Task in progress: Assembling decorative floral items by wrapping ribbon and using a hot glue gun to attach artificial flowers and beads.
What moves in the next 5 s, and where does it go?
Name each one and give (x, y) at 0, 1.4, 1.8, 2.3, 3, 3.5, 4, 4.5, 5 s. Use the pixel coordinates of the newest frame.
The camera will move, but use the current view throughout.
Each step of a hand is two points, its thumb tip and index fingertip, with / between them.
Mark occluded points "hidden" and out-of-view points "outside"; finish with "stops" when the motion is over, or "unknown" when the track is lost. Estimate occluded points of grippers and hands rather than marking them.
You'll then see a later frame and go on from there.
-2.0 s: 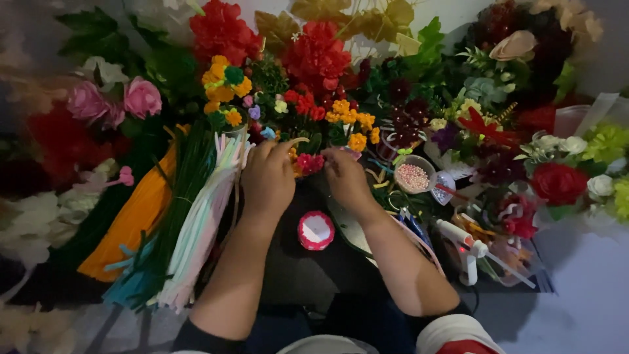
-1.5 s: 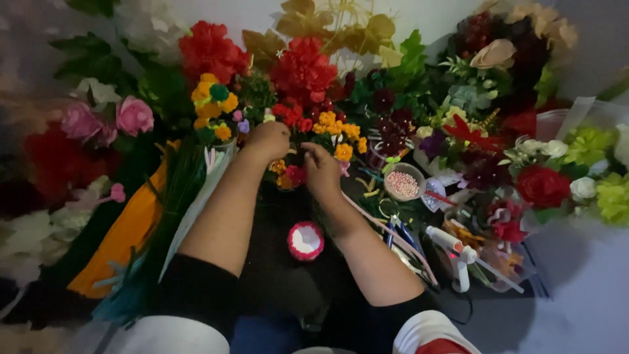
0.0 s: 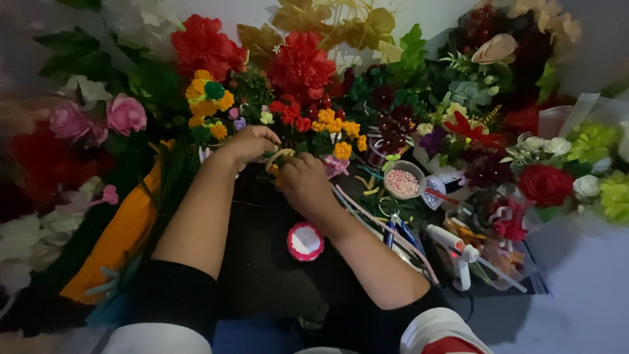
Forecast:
small flower basket with tan handle: (280, 169) (278, 167) (277, 165) (288, 173) (294, 176) (290, 173) (289, 171) (290, 179) (290, 179)
dark green pipe cleaner: hidden hidden hidden hidden (346, 257) (346, 257) (346, 257) (346, 270) (378, 300)
left hand: (276, 147)/(279, 143) (277, 147)/(278, 145) (275, 149)/(277, 146) (280, 141)/(281, 140) (258, 178)/(255, 176) (290, 199)/(299, 184) (294, 198)/(298, 177) (306, 266)/(289, 229) (307, 275)/(279, 232)
right hand: (277, 174)/(283, 173) (284, 168)/(292, 166) (279, 174)/(292, 166) (311, 170)/(305, 162) (356, 215)/(351, 206) (349, 270)/(340, 265) (346, 271)/(340, 265) (342, 258)/(338, 251) (364, 269)/(360, 260)

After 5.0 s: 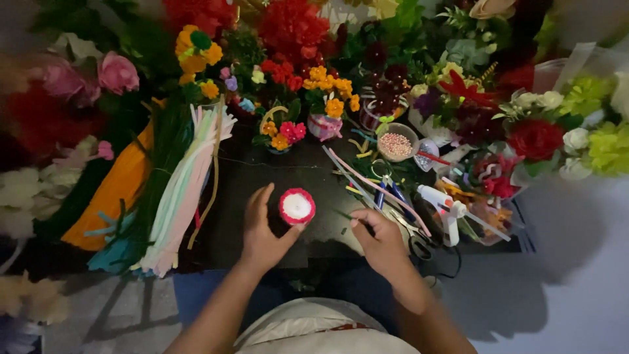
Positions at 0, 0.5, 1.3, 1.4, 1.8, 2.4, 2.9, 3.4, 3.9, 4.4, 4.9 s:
dark green pipe cleaner: (352, 218) (321, 251) (300, 286) (310, 282) (316, 285) (368, 241) (343, 259) (405, 164) (423, 136) (427, 164) (390, 215)
thin floral wire: (265, 165) (265, 165) (265, 165) (265, 165) (265, 165) (265, 165) (269, 183) (273, 202) (277, 222) (274, 217) (271, 212)
pale pink pipe cleaner: (383, 190) (383, 190) (383, 190) (383, 190) (383, 190) (383, 190) (441, 115) (432, 120) (431, 117) (424, 124) (380, 199)
left hand: (299, 227)/(271, 186) (299, 230)/(301, 238) (275, 231)/(272, 219) (297, 256)/(297, 232) (315, 277)/(316, 272) (238, 173)/(244, 170) (274, 214)/(269, 218) (263, 251)/(251, 213) (254, 237)/(262, 239) (227, 228)/(240, 217) (255, 230)/(263, 216)
right hand: (354, 222)/(351, 215) (333, 253)/(326, 241) (312, 278)/(306, 279) (325, 272)/(320, 272) (322, 274)/(320, 255) (370, 238)/(361, 237) (330, 220)/(328, 195) (331, 215)/(341, 219) (412, 133)/(414, 126) (407, 148)/(404, 168) (381, 207)/(379, 186)

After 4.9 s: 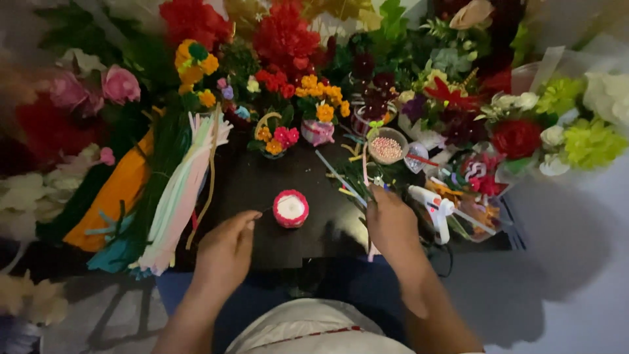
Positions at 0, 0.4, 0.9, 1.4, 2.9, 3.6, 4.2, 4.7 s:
dark green pipe cleaner: (371, 200) (305, 236) (309, 229) (291, 200) (308, 220) (289, 213) (296, 207) (307, 221)
thin floral wire: (265, 209) (286, 227) (296, 232) (285, 208) (291, 228) (273, 211) (280, 206) (290, 220)
left hand: (250, 226)/(258, 213) (278, 226)/(292, 226) (287, 233)/(288, 248) (277, 201)/(275, 212) (274, 245)/(285, 244) (270, 217)/(275, 218) (268, 215)/(270, 222) (276, 231)/(284, 229)
right hand: (373, 205)/(370, 184) (329, 228)/(338, 234) (322, 232)/(314, 217) (311, 213)/(308, 217) (338, 211)/(334, 209) (308, 240)/(314, 245) (326, 240)/(329, 244) (341, 238)/(332, 234)

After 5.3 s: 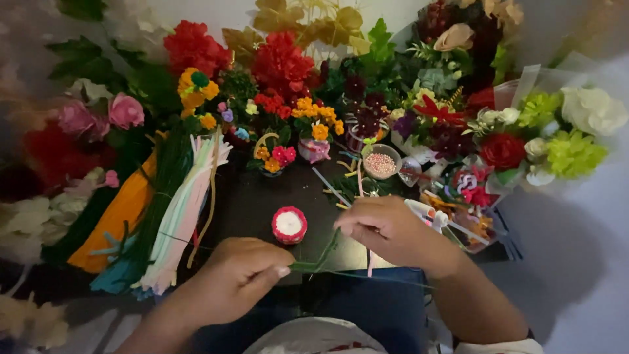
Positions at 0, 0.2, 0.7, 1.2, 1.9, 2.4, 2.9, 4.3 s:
dark green pipe cleaner: (317, 264) (304, 225) (300, 222) (300, 215) (323, 232) (313, 222) (299, 232) (305, 241)
thin floral wire: (293, 267) (279, 226) (278, 225) (276, 221) (298, 243) hidden hidden hidden
left hand: (284, 266)/(289, 272) (273, 232)/(275, 237) (263, 240)/(267, 240) (265, 233)/(274, 224) (308, 246)/(304, 244) (294, 238)/(294, 239) (277, 230)/(276, 239) (280, 244)/(286, 240)
right hand: (345, 226)/(337, 230) (322, 269)/(323, 268) (322, 268)/(331, 274) (337, 257)/(333, 261) (349, 227)/(344, 217) (332, 228)/(327, 235) (318, 263)/(321, 263) (332, 252)/(327, 252)

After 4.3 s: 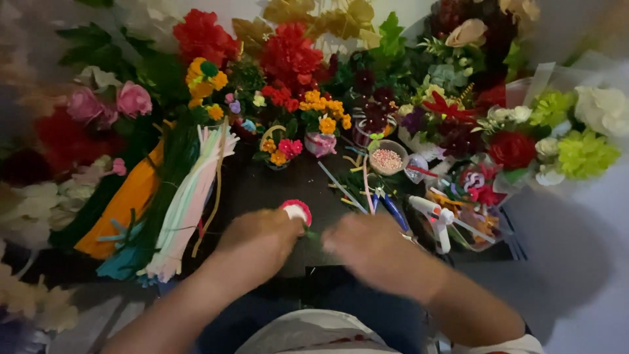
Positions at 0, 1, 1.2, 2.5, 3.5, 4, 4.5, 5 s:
dark green pipe cleaner: (313, 235) (323, 235) (325, 236) (321, 236) (318, 280) (330, 278) (330, 281) (357, 278)
thin floral wire: hidden hidden hidden (296, 242) (233, 263) (244, 254) (233, 257) (240, 256)
left hand: (287, 237)/(293, 234) (294, 252)/(302, 251) (313, 241)/(310, 243) (300, 242)/(300, 248) (304, 291)/(287, 304) (316, 284)/(306, 294) (314, 293)/(312, 300) (332, 283)/(339, 285)
right hand: (339, 247)/(334, 247) (348, 216)/(345, 214) (339, 238)/(334, 242) (334, 228)/(333, 233) (327, 266)/(330, 274) (341, 265)/(336, 268) (335, 274)/(344, 282) (376, 260)/(368, 267)

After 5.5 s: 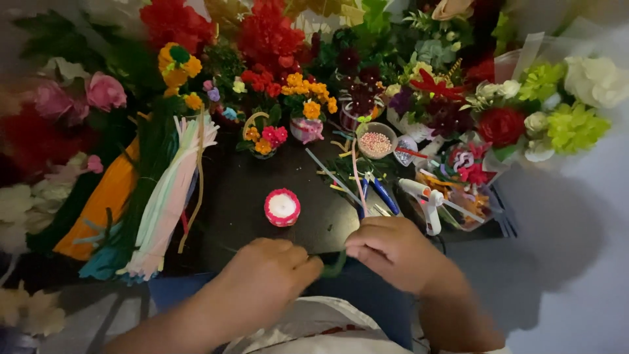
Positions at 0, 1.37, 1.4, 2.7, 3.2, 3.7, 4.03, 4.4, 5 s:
dark green pipe cleaner: (335, 268) (307, 262) (309, 263) (321, 237) (325, 247) (324, 237) (327, 244) (329, 233) (326, 247)
thin floral wire: (228, 248) (201, 261) (201, 261) (214, 241) (208, 247) (211, 242) (208, 240) (206, 231) (214, 250)
left hand: (302, 285)/(305, 280) (284, 266)/(280, 271) (290, 272)/(282, 277) (287, 255)/(295, 252) (306, 247)/(304, 248) (288, 249)/(298, 246) (299, 239)/(303, 240) (296, 234)/(302, 235) (318, 250)/(307, 259)
right hand: (351, 248)/(352, 255) (323, 245)/(319, 243) (324, 244)/(320, 244) (346, 235)/(347, 237) (345, 243)/(351, 248) (346, 231)/(342, 230) (344, 234)/(339, 235) (353, 236)/(347, 231) (330, 246)/(329, 246)

